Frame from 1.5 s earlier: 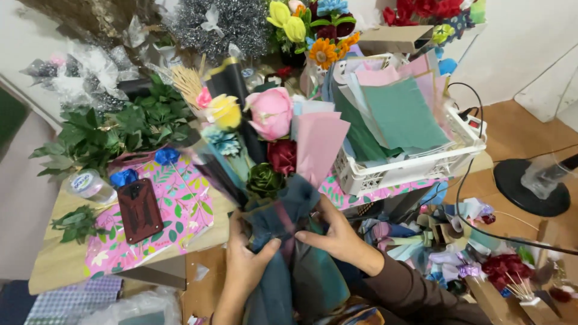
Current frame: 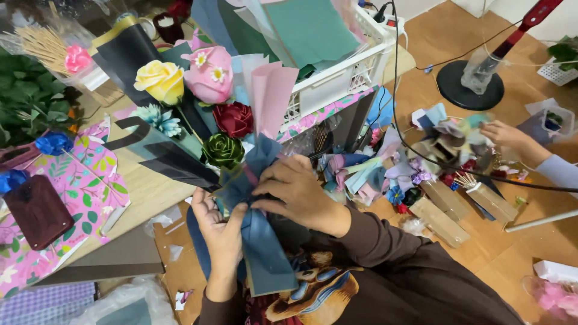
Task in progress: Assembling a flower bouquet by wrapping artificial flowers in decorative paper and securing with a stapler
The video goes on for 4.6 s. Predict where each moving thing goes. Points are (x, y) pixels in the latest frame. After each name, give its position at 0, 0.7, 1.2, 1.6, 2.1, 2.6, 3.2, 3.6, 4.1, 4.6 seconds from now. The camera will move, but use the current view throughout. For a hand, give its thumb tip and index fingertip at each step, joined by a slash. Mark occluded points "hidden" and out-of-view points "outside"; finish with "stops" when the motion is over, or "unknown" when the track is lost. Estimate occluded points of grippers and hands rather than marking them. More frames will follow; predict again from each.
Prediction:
paper-wrapped artificial flower bouquet: (230, 153) (225, 156) (219, 157) (223, 159) (226, 159) (225, 158) (222, 158) (222, 155) (223, 162) (219, 170)
left hand: (241, 204)/(205, 184) (248, 200)/(206, 189) (245, 198)/(205, 188) (246, 199)/(207, 187) (249, 200)/(209, 188) (244, 199)/(205, 187) (239, 199)/(204, 188) (245, 200)/(203, 187) (262, 212)/(208, 189) (239, 204)/(194, 193)
right hand: (252, 205)/(254, 192) (249, 208)/(249, 198) (246, 202)/(245, 195) (249, 196)/(246, 191) (249, 203)/(252, 187) (249, 197)/(248, 190) (259, 187)/(256, 183) (247, 206)/(242, 192) (238, 212)/(225, 208) (255, 199)/(277, 151)

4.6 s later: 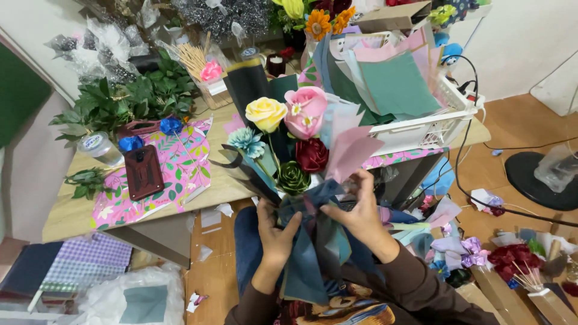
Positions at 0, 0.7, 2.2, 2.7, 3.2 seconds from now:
paper-wrapped artificial flower bouquet: (298, 176) (308, 185) (375, 179) (383, 181) (324, 188)
left hand: (304, 211)/(269, 190) (300, 221)/(286, 197) unknown
right hand: (323, 208)/(352, 174) (311, 218)/(324, 218) (401, 214)/(390, 192) (410, 213)/(399, 196) (377, 216)/(373, 190)

